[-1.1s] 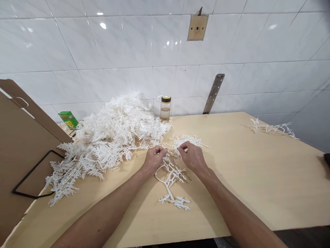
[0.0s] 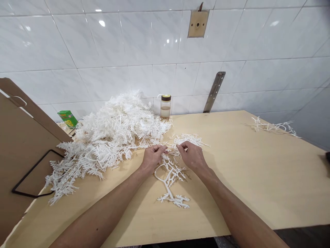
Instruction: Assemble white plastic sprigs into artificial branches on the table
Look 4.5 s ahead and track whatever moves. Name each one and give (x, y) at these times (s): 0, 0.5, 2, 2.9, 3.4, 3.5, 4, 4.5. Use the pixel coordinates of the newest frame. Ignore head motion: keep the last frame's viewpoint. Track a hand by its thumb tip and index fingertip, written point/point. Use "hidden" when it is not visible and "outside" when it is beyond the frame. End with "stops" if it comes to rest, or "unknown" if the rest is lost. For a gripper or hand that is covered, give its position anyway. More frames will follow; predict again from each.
white plastic branch with mostly bare twigs: (169, 181) (167, 179) (167, 182) (161, 182) (155, 180) (155, 180) (157, 184) (157, 183)
left hand: (168, 145)/(167, 152) (164, 144)/(165, 145) (167, 145)/(163, 156) (165, 145)/(162, 148) (167, 144)/(163, 149) (167, 143)/(164, 148) (174, 150)/(170, 153) (174, 151)/(172, 153)
right hand: (178, 146)/(180, 150) (174, 148)/(175, 153) (168, 156)/(172, 160) (165, 167)/(164, 171) (171, 166)/(169, 167) (177, 154)/(176, 159) (175, 149)/(174, 151) (176, 147)/(176, 153)

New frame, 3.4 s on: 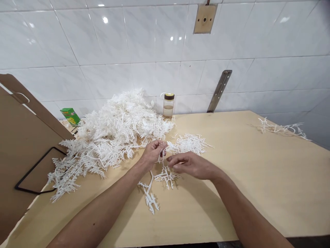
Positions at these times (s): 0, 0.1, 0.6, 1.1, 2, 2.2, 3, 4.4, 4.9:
white plastic branch with mostly bare twigs: (156, 180) (157, 180) (158, 184) (158, 183) (157, 184) (157, 184) (157, 186) (157, 186) (158, 190)
left hand: (169, 143)/(165, 149) (170, 143)/(166, 148) (177, 150)/(172, 153) (176, 151)/(175, 153) (173, 152)/(173, 157) (174, 151)/(173, 155) (172, 152)/(173, 155) (172, 153)/(173, 158) (173, 155)/(174, 160)
right hand: (174, 167)/(171, 168) (180, 155)/(179, 159) (177, 149)/(177, 151) (179, 147)/(179, 153) (182, 147)/(181, 152) (187, 144)/(185, 143) (177, 150)/(175, 152) (177, 151)/(174, 153) (185, 145)/(183, 147)

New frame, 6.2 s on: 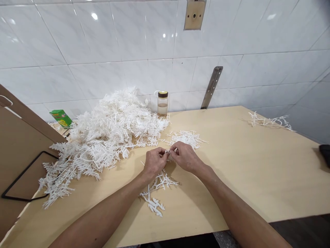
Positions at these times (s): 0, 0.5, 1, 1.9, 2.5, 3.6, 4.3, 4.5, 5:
left hand: (169, 153)/(170, 156) (169, 153)/(170, 157) (168, 154)/(169, 158) (170, 153)/(170, 158) (170, 153)/(169, 158) (168, 146)/(167, 149) (168, 147)/(166, 150) (168, 147)/(165, 150) (168, 148)/(166, 153)
right hand: (172, 152)/(171, 153) (172, 152)/(170, 154) (172, 153)/(171, 155) (172, 151)/(170, 152) (179, 145)/(178, 144) (179, 141)/(178, 145) (171, 147)/(173, 149) stops

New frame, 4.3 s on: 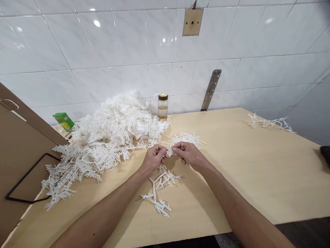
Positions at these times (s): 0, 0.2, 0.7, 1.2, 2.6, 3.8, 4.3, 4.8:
left hand: (168, 149)/(166, 152) (168, 149)/(166, 152) (169, 150)/(166, 155) (169, 151)/(167, 156) (168, 150)/(167, 155) (169, 154)/(169, 157) stops
right hand: (172, 149)/(173, 151) (172, 149)/(173, 150) (173, 151)/(172, 148) (172, 153)/(173, 155) (178, 145)/(177, 148) (173, 155)/(173, 156) stops

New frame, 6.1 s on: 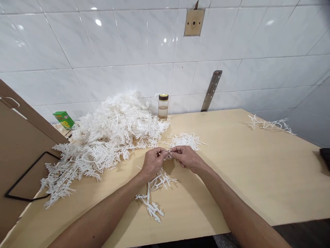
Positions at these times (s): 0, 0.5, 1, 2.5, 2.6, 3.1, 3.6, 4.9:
right hand: (170, 154)/(169, 155) (173, 154)/(171, 156) (180, 148)/(178, 150) (170, 155)/(170, 158) (170, 154)/(169, 157) (177, 149)/(175, 151) (169, 154)/(169, 154) (168, 154)/(167, 155)

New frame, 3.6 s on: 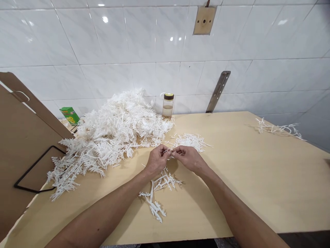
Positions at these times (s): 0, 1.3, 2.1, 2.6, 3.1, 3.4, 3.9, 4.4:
white plastic branch with mostly bare twigs: (157, 186) (156, 183) (157, 180) (163, 170) (224, 120) (256, 128) stops
leafy white plastic branch: hidden hidden hidden hidden hidden hidden (149, 148) (152, 154)
left hand: (171, 152)/(170, 153) (171, 149)/(168, 152) (165, 143)/(162, 148) (158, 140)/(157, 143) (154, 144)/(156, 142) (151, 147)/(154, 142) (162, 155)/(162, 154) (170, 159)/(171, 159)
right hand: (173, 154)/(172, 154) (172, 154)/(171, 155) (180, 147)/(179, 147) (170, 165)/(176, 172) (210, 129)/(209, 133) (187, 142)/(189, 141) (182, 144)/(183, 142) (174, 148)/(174, 150)

